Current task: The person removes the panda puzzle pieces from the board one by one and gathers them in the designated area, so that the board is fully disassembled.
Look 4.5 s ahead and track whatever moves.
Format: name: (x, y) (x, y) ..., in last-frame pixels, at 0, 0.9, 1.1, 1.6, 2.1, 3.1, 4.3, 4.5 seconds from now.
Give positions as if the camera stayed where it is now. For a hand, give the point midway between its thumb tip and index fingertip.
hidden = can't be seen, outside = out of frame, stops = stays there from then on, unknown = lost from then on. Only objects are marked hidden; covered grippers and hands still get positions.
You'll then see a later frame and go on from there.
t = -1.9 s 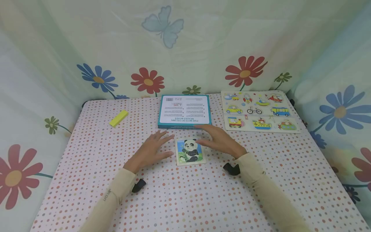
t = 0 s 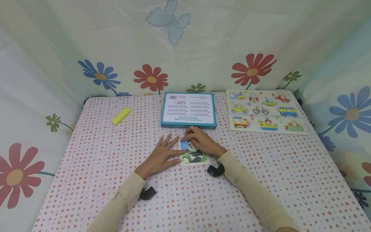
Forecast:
blue sky corner puzzle piece: (184, 145) (184, 145) (184, 145) (184, 145) (184, 145) (184, 142) (216, 141) (216, 141)
right hand: (194, 139) (194, 138) (194, 138) (194, 138) (193, 138) (192, 138) (221, 136) (206, 138)

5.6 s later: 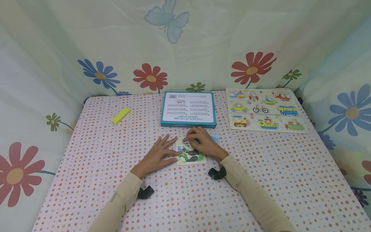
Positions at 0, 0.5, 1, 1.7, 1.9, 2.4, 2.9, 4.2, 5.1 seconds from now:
panda ear and eye puzzle piece: (188, 144) (188, 143) (189, 142) (216, 133) (223, 135) (225, 141) (225, 142) (229, 143) (229, 143)
right hand: (194, 141) (194, 141) (196, 138) (224, 129) (232, 131) (236, 137) (236, 140) (205, 140) (204, 143)

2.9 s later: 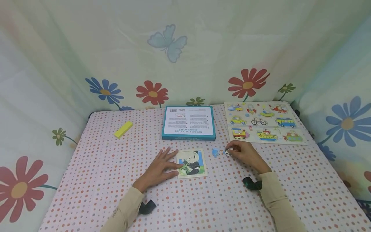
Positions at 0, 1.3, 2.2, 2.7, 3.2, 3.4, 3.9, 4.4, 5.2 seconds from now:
right hand: (236, 150) (205, 151) (205, 154) (205, 154) (206, 154) (206, 154) (205, 152) stops

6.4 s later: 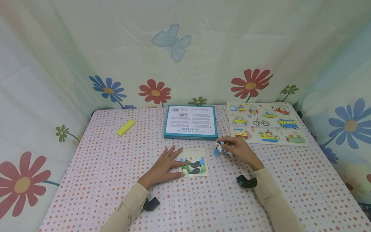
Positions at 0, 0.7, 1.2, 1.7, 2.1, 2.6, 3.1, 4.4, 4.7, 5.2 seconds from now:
panda head and sky corner puzzle piece: (219, 147) (235, 148) (241, 149) stops
right hand: (227, 143) (243, 143) (249, 145) (250, 148) (249, 148) (248, 148) (247, 145) (196, 154) stops

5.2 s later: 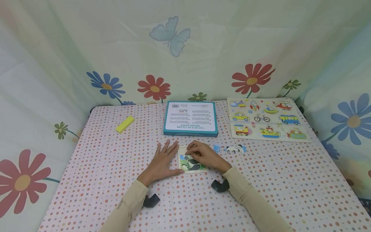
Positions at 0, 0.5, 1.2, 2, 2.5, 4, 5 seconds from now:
sky and bamboo edge puzzle piece: (184, 159) (184, 158) (184, 158) (184, 158) (184, 158) (185, 154) (215, 147)
right hand: (196, 154) (196, 154) (195, 154) (195, 155) (195, 156) (196, 151) (225, 143)

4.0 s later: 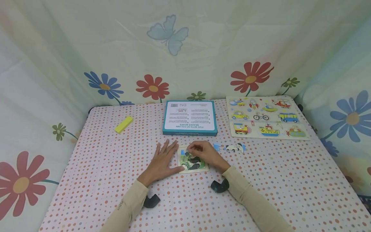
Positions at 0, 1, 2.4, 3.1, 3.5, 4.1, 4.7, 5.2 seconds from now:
sky and bamboo edge puzzle piece: (185, 153) (214, 146) (218, 159) (217, 160) hidden hidden hidden hidden
right hand: (196, 151) (225, 143) (229, 156) (221, 152) (204, 152) (202, 153) stops

